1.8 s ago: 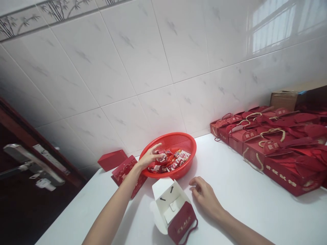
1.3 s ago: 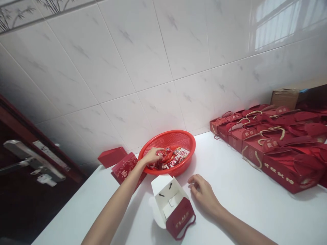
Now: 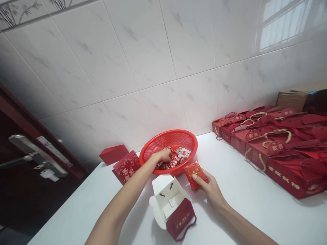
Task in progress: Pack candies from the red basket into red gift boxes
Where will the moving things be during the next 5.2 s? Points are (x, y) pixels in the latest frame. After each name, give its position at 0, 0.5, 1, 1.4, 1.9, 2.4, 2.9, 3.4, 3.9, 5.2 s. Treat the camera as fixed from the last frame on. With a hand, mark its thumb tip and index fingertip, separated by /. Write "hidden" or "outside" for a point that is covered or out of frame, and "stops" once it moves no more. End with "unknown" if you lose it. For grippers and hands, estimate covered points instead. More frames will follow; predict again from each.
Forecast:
red gift box with white lining and cord handle: (172, 208) (172, 208) (172, 208) (172, 208) (172, 208) (172, 208) (172, 208) (172, 208) (172, 208) (176, 215)
red and gold snack packet: (194, 175) (194, 176) (193, 178) (193, 179) (193, 179) (192, 180) (193, 180) (194, 180) (198, 173) (170, 216)
small bunch of wrapped candies: hidden hidden hidden hidden (162, 151) (160, 153) (157, 168) (149, 190) (166, 223) (166, 223)
left hand: (169, 162)/(171, 162) (170, 154)/(171, 155) (167, 153)/(169, 150) (164, 154)/(168, 155) (159, 159)/(161, 157) (163, 161)/(163, 157) (161, 168)/(161, 167) (157, 190)/(172, 180) (167, 190)/(175, 185) (157, 211)/(166, 190)
right hand: (192, 173)/(190, 173) (191, 176)/(189, 173) (190, 177)/(188, 175) (190, 177)/(188, 176) (189, 178)/(188, 177) (189, 179)/(187, 177) (189, 180)/(188, 176) (191, 181)/(191, 179) (200, 176)/(196, 172) (180, 196)/(172, 192)

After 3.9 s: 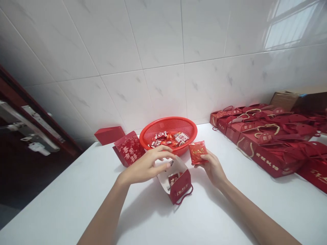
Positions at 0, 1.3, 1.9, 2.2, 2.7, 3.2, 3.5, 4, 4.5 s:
red and gold snack packet: (198, 153) (172, 185) (172, 185) (175, 187) (177, 182) (178, 177) (178, 181) stops
left hand: (171, 164)/(176, 162) (159, 182)/(166, 167) (164, 177)/(169, 163) (173, 183)/(176, 187) (178, 176)/(178, 182) (180, 164)/(179, 173) (178, 159)/(180, 165) (165, 163)/(167, 156) (163, 170)/(173, 166)
right hand: (200, 155)/(195, 153) (181, 171)/(174, 167) (188, 174)/(183, 170) (188, 181)/(183, 174) (189, 183)/(183, 169) (187, 182)/(185, 156) (187, 182)/(184, 156) (187, 181)/(185, 155) (193, 171)/(185, 157)

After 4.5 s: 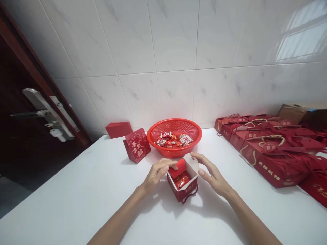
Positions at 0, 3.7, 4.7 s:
left hand: (169, 165)/(178, 163) outside (135, 135)/(137, 132)
right hand: (197, 169)/(190, 156) (187, 165)/(178, 158) (184, 169)/(176, 160)

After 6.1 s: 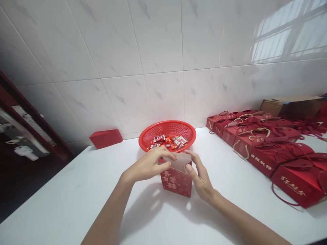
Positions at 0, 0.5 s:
left hand: (170, 163)/(175, 163) (173, 169)/(172, 163)
right hand: (187, 165)/(183, 154) (186, 170)/(182, 163)

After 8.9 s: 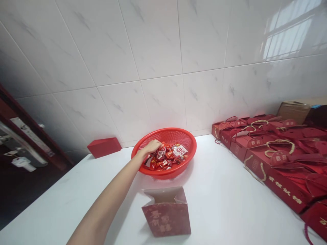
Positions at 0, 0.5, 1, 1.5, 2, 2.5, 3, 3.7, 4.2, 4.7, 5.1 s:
handful of red wrapped candies: (161, 146) (161, 134) (167, 136) (171, 137) (175, 135) (187, 137) (182, 139) (179, 140) stops
left hand: (160, 148)/(156, 147) (161, 135)/(160, 138) (167, 136)/(165, 139) (167, 137)/(170, 140) (175, 139)/(178, 135) (176, 169)/(182, 159) (168, 162)/(174, 162) (164, 150)/(168, 154) (177, 166)/(178, 165) (170, 137)/(170, 136) (170, 134)/(170, 131)

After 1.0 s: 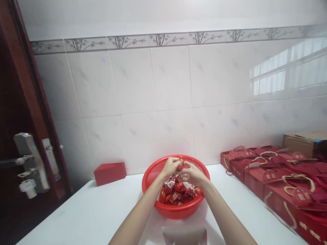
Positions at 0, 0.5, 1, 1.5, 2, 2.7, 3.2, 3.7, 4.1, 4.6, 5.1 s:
handful of red wrapped candies: (180, 164) (184, 166) (189, 164) (200, 166) (195, 169) (193, 169) (193, 169) (193, 167) (192, 168) stops
left hand: (181, 165)/(179, 168) (180, 165)/(183, 169) (189, 168)/(191, 164) (190, 205)/(195, 193) (180, 196)/(185, 196) (175, 180)/(180, 185) (191, 203)/(191, 200) (182, 165)/(181, 165) (184, 163)/(181, 159) (186, 165)/(184, 163) (187, 163)/(188, 167)
right hand: (180, 174)/(179, 165) (185, 163)/(187, 159) (185, 160)/(187, 160) (197, 158)/(200, 160) (193, 161)/(196, 162) (189, 165)/(193, 163) (189, 163)/(191, 163) (190, 164)/(192, 163) (188, 163)/(191, 163) stops

